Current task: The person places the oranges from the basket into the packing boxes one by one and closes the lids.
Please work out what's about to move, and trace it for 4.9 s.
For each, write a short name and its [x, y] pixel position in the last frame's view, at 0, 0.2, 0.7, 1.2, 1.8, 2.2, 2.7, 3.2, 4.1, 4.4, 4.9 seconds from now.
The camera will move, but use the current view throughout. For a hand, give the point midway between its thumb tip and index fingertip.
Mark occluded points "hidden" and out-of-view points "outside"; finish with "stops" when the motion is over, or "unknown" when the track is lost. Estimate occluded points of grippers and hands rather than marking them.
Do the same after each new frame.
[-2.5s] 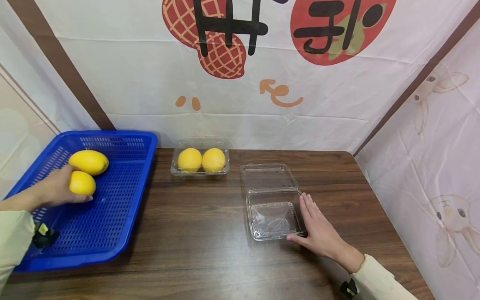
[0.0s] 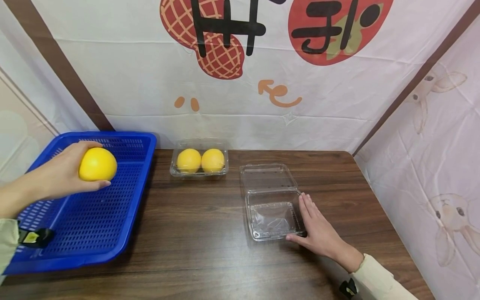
yellow orange: [97, 165] [105, 164] [121, 164] [138, 162] [158, 163] [174, 167] [196, 172] [213, 179] [245, 192] [256, 196] [270, 204]
left hand: [95, 165] [102, 165] [119, 164] [136, 163] [158, 165] [174, 168] [194, 174] [210, 181] [242, 194] [252, 199] [266, 206]

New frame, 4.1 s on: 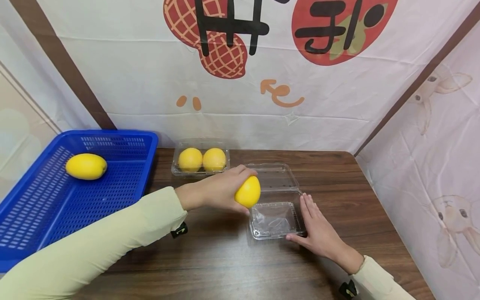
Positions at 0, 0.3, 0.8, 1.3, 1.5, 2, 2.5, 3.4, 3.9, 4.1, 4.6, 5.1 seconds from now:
yellow orange: [247, 192] [258, 196] [272, 204] [283, 210] [284, 212] [288, 213] stops
left hand: [244, 194] [254, 199] [268, 206] [279, 211] [281, 212] [283, 209] [287, 212] [288, 209] [286, 203] [283, 203] [275, 203] [267, 191]

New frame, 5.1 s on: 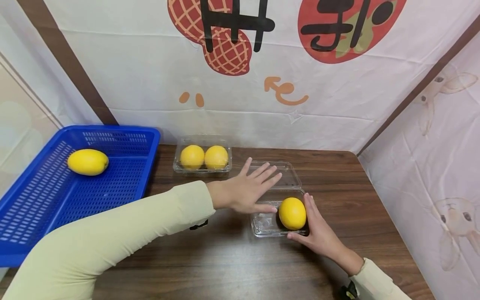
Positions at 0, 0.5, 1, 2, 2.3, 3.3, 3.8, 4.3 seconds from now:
left hand: [269, 190] [252, 174] [232, 160] [184, 135] [169, 131] [108, 117] [91, 131] unknown

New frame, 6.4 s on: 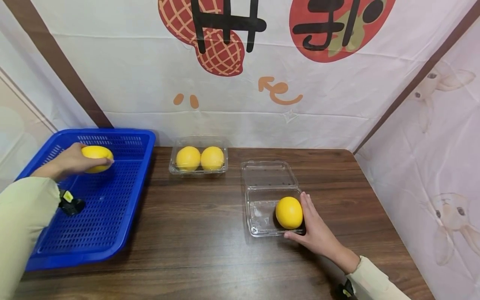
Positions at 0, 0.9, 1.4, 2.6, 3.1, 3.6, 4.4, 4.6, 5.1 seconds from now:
yellow orange: [97, 157] [110, 150] [120, 147] [162, 157] [187, 166] [216, 177] [251, 191] [257, 196] [265, 206]
left hand: [89, 156] [106, 147] [118, 145] [162, 157] [186, 167] [213, 178] [247, 191] [254, 197] [262, 206]

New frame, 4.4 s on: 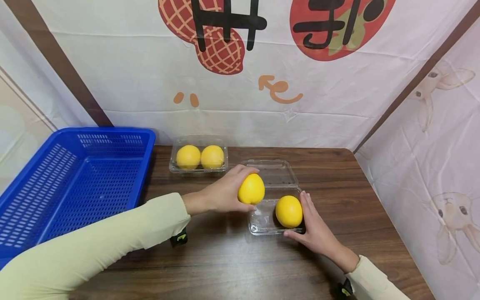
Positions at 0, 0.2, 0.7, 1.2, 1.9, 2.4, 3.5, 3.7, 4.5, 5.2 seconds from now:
yellow orange: [251, 190] [257, 195] [265, 205] [268, 209] [265, 211] stops
left hand: [247, 190] [254, 196] [262, 205] [265, 209] [263, 209] [250, 184] [236, 169] [236, 168] [236, 159] [240, 166]

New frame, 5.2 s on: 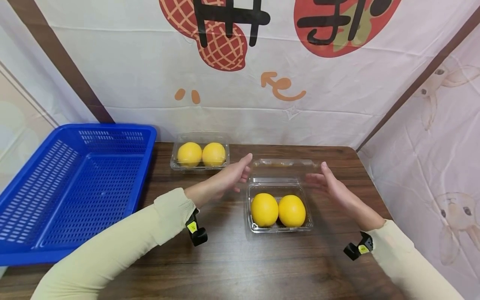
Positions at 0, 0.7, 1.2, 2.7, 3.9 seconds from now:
yellow orange: [292, 211] [292, 211] [292, 211] [292, 210] [280, 178]
yellow orange: [265, 210] [265, 210] [265, 210] [265, 209] [256, 174]
clear plastic clamshell box: [278, 205] [280, 206] [280, 207] [279, 208] [268, 174]
left hand: [241, 164] [243, 185] [243, 205] [246, 231] [236, 190]
right hand: [304, 170] [306, 185] [303, 210] [300, 228] [284, 193]

